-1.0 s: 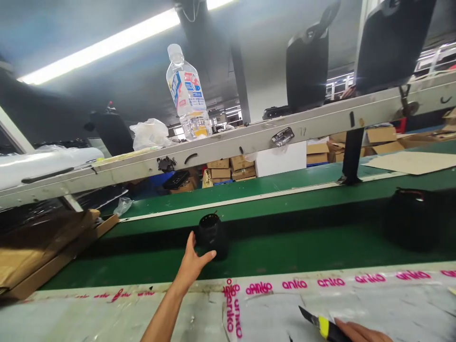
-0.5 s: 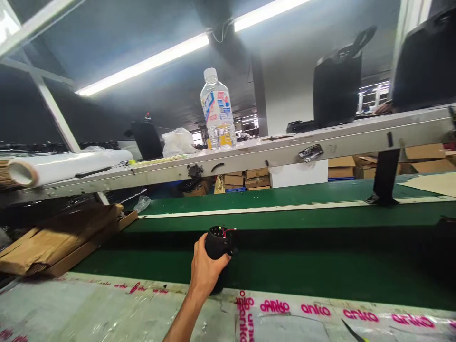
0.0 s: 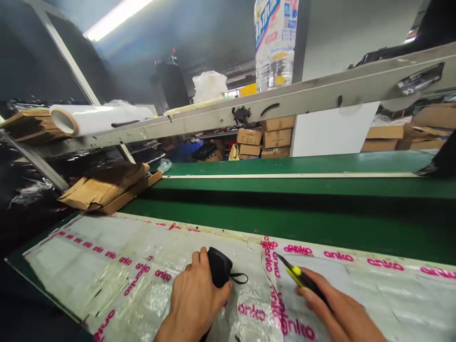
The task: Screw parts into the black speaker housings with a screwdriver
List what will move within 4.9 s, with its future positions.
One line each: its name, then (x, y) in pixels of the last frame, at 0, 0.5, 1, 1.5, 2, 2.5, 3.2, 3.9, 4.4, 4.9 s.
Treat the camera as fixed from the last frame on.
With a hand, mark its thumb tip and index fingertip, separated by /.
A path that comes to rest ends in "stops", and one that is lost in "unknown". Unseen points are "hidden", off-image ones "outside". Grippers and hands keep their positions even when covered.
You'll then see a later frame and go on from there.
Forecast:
black cylindrical speaker housing: (214, 280) (213, 306) (220, 307) (221, 308) (223, 307) (218, 312) (239, 302) (240, 306) (239, 303) (239, 300)
black and yellow utility knife: hidden (252, 288) (249, 291) (249, 291) (246, 287) (272, 275) (268, 291) (263, 301) (260, 298) (258, 294)
left hand: (221, 276)/(207, 250) (221, 300)/(207, 265) (226, 295)/(211, 263) (224, 292)/(211, 263) (226, 291)/(212, 264) (225, 288)/(212, 270) (239, 314)/(226, 271) (241, 310)/(224, 269) (240, 308)/(221, 269) (242, 304)/(222, 268)

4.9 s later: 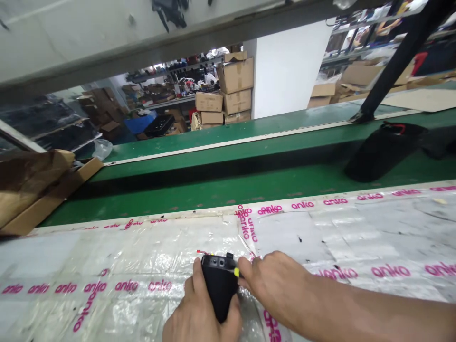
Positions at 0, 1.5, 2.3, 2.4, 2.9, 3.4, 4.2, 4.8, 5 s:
black and yellow utility knife: (238, 273) (243, 272) (242, 272) (242, 272) (240, 271) (240, 273) (253, 256) (235, 269) (235, 269)
left hand: (222, 294)/(195, 261) (222, 298)/(198, 259) (220, 300)/(197, 257) (220, 301)/(199, 256) stops
right hand: (244, 277)/(245, 276) (242, 278)/(245, 277) (243, 279)/(247, 276) (243, 279)/(248, 276) (237, 278)/(245, 276) (245, 278)/(245, 274) (250, 259)/(253, 262) (234, 277)/(240, 273) (233, 277)/(239, 273)

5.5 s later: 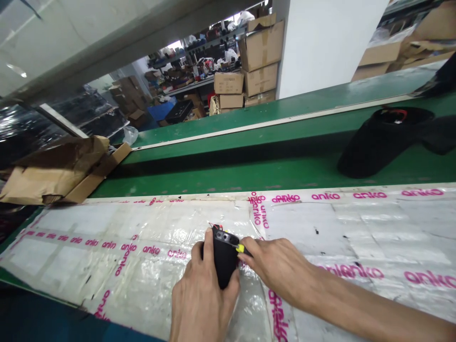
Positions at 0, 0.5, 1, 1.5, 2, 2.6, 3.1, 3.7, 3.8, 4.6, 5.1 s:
black and yellow utility knife: (243, 249) (244, 248) (244, 250) (245, 249) (241, 249) (243, 242) (240, 248) (244, 248) (242, 248) (258, 228) (246, 250)
right hand: (241, 256)/(246, 253) (242, 254)/(247, 252) (242, 255)/(248, 252) (241, 256)/(249, 253) (239, 255)/(245, 251) (240, 249)/(246, 248) (240, 254)/(246, 252) (245, 255)/(248, 252) (246, 255)/(247, 251) (255, 236)/(257, 240) (245, 257)/(252, 256)

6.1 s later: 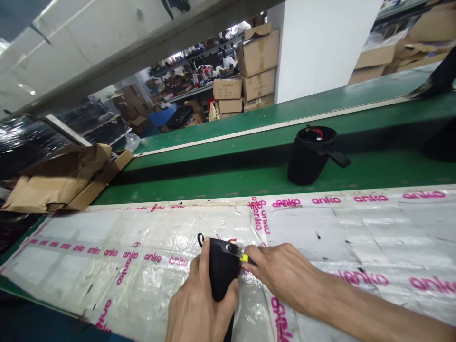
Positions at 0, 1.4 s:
black and yellow utility knife: (247, 258) (230, 252)
right hand: (244, 264)/(251, 263) (253, 265)/(242, 262)

